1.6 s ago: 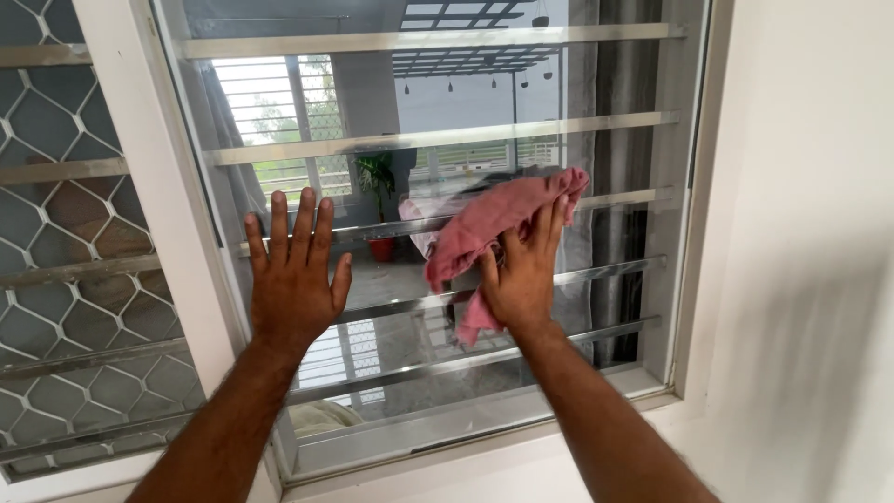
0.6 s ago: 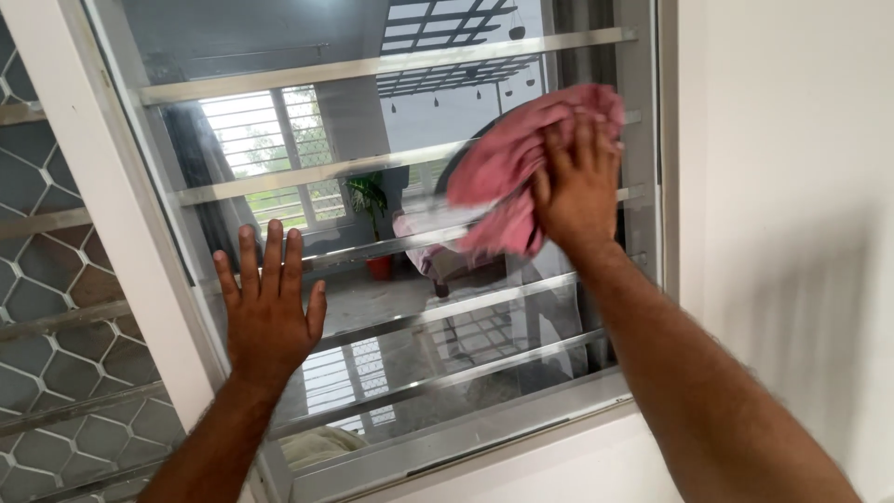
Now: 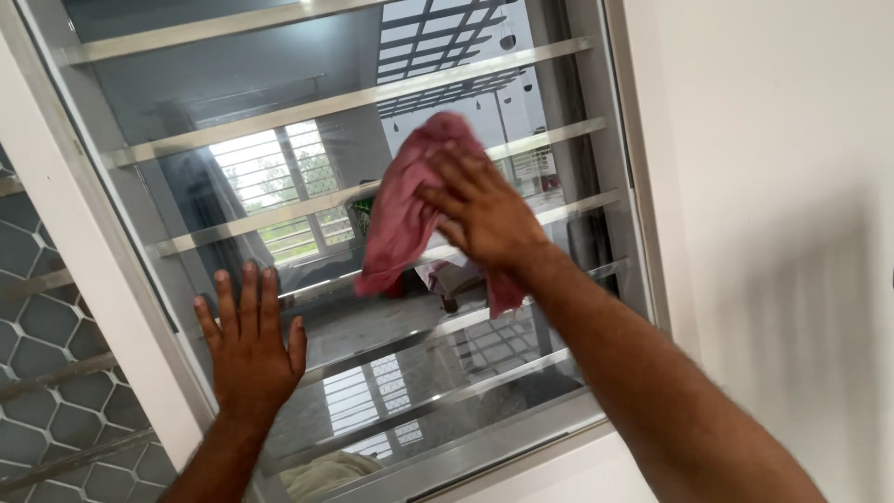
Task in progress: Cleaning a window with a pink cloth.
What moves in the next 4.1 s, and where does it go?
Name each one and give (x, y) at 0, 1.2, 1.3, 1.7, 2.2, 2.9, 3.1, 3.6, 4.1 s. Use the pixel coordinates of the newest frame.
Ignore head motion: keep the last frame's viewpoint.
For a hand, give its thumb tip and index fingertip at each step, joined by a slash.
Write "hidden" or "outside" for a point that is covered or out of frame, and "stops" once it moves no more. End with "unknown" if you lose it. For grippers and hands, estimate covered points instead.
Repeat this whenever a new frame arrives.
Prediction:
pink cloth: (423, 196) (521, 230) (550, 229) (536, 243) (559, 205) (391, 280) (479, 201) (249, 289) (311, 170)
left hand: (298, 320)/(267, 272) (296, 323)/(261, 276) (295, 324)/(260, 278) (295, 325)/(258, 278) (281, 331)/(245, 284) (274, 336)/(236, 289) (274, 335)/(234, 287) (283, 344)/(261, 295) (274, 333)/(234, 286)
right hand: (429, 230)/(416, 190) (508, 255)/(519, 214) (543, 237)/(571, 206) (500, 249)/(517, 221) (467, 216)/(491, 161) (387, 271)/(354, 247) (436, 206)/(459, 160) (251, 297)/(209, 262) (283, 172)/(313, 101)

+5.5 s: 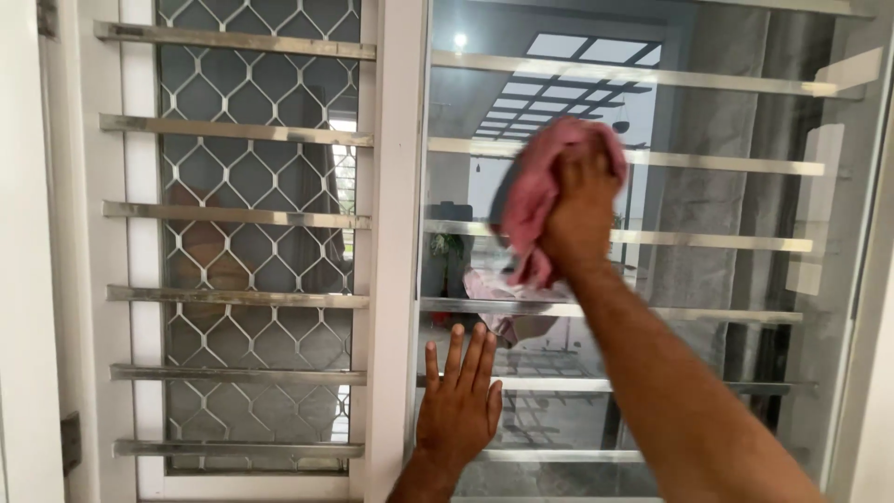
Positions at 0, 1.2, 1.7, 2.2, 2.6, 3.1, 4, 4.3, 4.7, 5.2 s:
pink cloth: (545, 189) (459, 265) (506, 272) (569, 343) (565, 397) (549, 469) (650, 437) (570, 451) (670, 352) (556, 383)
left hand: (500, 384)/(488, 334) (508, 390)/(496, 343) (506, 388)/(488, 351) (506, 395)/(494, 347) (507, 402)/(494, 354) (508, 399)/(497, 353) (508, 405)/(496, 357) (510, 411)/(499, 362) (505, 401)/(495, 351) (415, 411)/(415, 362)
right hand: (521, 193)/(527, 161) (467, 272)/(458, 235) (516, 293)/(512, 238) (564, 368)/(575, 322) (545, 423)/(562, 377) (522, 467)/(546, 411) (627, 431)/(665, 402) (584, 467)/(575, 429) (619, 361)/(643, 332) (530, 393)/(521, 361)

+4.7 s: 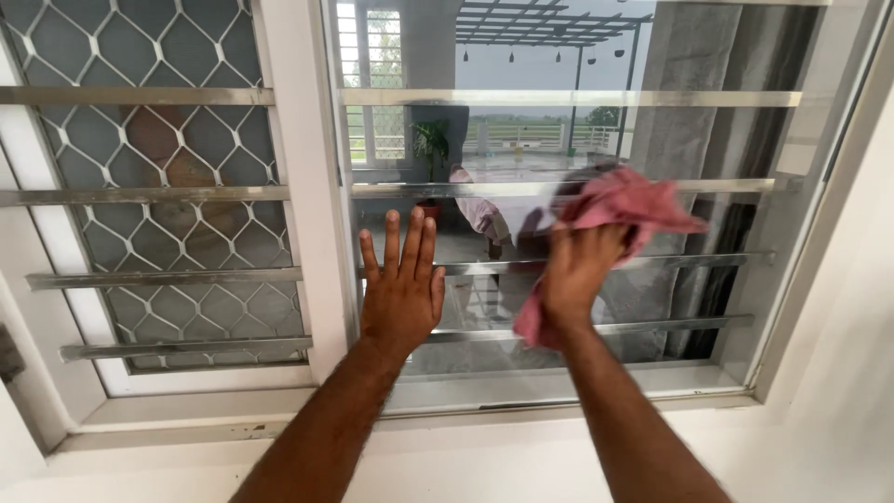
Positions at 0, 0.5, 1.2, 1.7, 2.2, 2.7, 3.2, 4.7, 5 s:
pink cloth: (608, 217) (491, 250) (391, 270) (462, 288) (411, 331) (412, 279) (404, 313) (431, 312) (486, 306)
left hand: (441, 269)/(428, 220) (346, 280)/(340, 231) (354, 276)/(320, 225) (338, 273)/(320, 225) (338, 273)/(319, 226) (340, 273)/(322, 225) stops
right hand: (556, 228)/(585, 199) (465, 260)/(458, 231) (368, 296)/(361, 254) (419, 299)/(435, 270) (393, 327)/(392, 313) (417, 294)/(447, 235) (407, 340)/(419, 283) (439, 339)/(446, 296) (512, 314)/(504, 286)

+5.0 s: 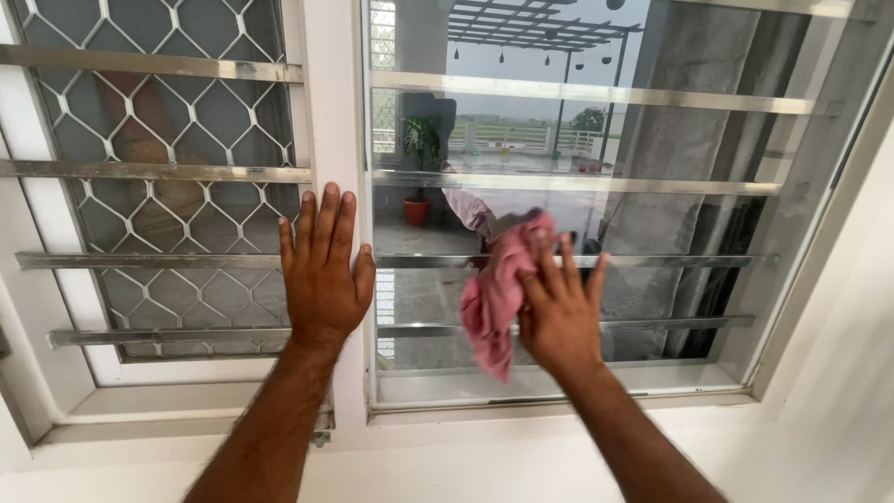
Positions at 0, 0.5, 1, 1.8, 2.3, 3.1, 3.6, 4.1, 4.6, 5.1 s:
pink cloth: (503, 286) (424, 324) (517, 287) (402, 357) (392, 352) (414, 420) (421, 425) (554, 401) (530, 399) (476, 393)
left hand: (365, 248)/(349, 197) (366, 249)/(348, 199) (368, 252)/(350, 202) (367, 264)/(350, 217) (377, 283)/(349, 237) (370, 433)/(327, 393) (354, 433)/(344, 389) (436, 443)/(424, 393) (432, 429)/(411, 384) (440, 429)/(414, 389)
right hand: (530, 296)/(523, 267) (453, 342)/(440, 305) (541, 308)/(531, 277) (416, 381)/(406, 344) (392, 373)/(388, 330) (435, 442)/(425, 419) (417, 453)/(425, 413) (531, 402)/(563, 375) (533, 400)/(530, 378) (451, 432)/(470, 386)

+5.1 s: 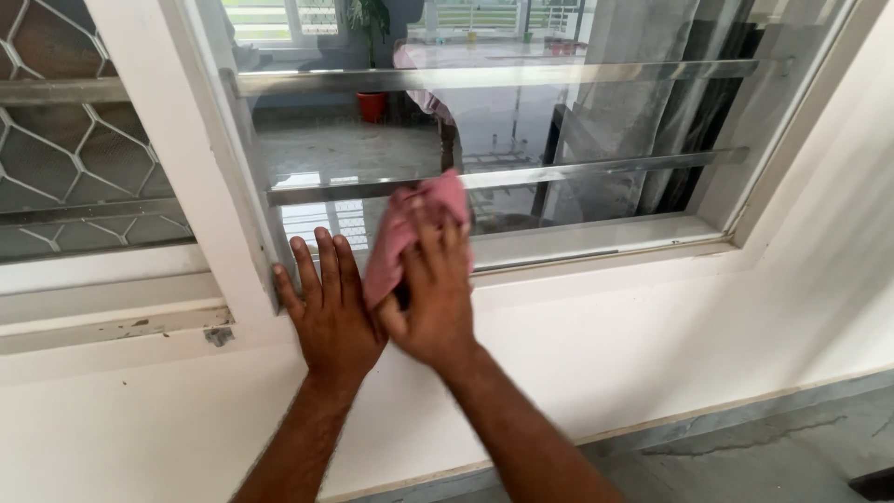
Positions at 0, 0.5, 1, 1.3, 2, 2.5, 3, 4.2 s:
pink cloth: (412, 235) (529, 195) (357, 239) (462, 198) (480, 180) (349, 246) (404, 231) (381, 247)
left hand: (374, 282)/(337, 238) (372, 285)/(340, 236) (381, 281)/(344, 233) (372, 283)/(337, 233) (373, 286)/(337, 233) (378, 284)/(348, 235) (333, 279)/(324, 236) (288, 279)/(209, 238)
right hand: (385, 280)/(403, 227) (491, 220)/(515, 181) (368, 291)/(356, 263) (463, 241)/(473, 210) (462, 213)/(483, 178) (341, 300)/(361, 252) (412, 243)/(411, 201) (392, 253)/(382, 243)

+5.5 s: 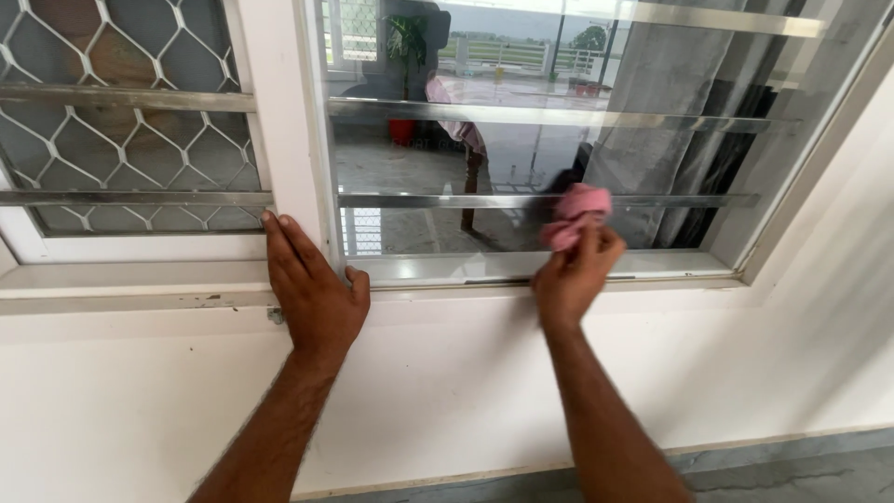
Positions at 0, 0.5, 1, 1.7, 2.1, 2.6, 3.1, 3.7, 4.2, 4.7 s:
pink cloth: (576, 218) (544, 229) (465, 246) (507, 208) (367, 280) (364, 306) (369, 313) (445, 301) (556, 302) (473, 289)
left hand: (344, 265)/(283, 218) (343, 268)/(277, 221) (340, 270)/(277, 223) (333, 278)/(280, 226) (342, 293)/(287, 229) (340, 301)/(303, 239) (352, 307)/(304, 229) (376, 295)/(352, 234) (438, 312)/(437, 277) (450, 310)/(450, 286)
right hand: (569, 247)/(586, 214) (555, 230)/(560, 216) (470, 264)/(469, 233) (507, 235)/(519, 198) (379, 300)/(363, 263) (380, 304)/(360, 291) (390, 318)/(373, 297) (460, 302)/(452, 278) (568, 293)/(567, 278) (473, 314)/(480, 279)

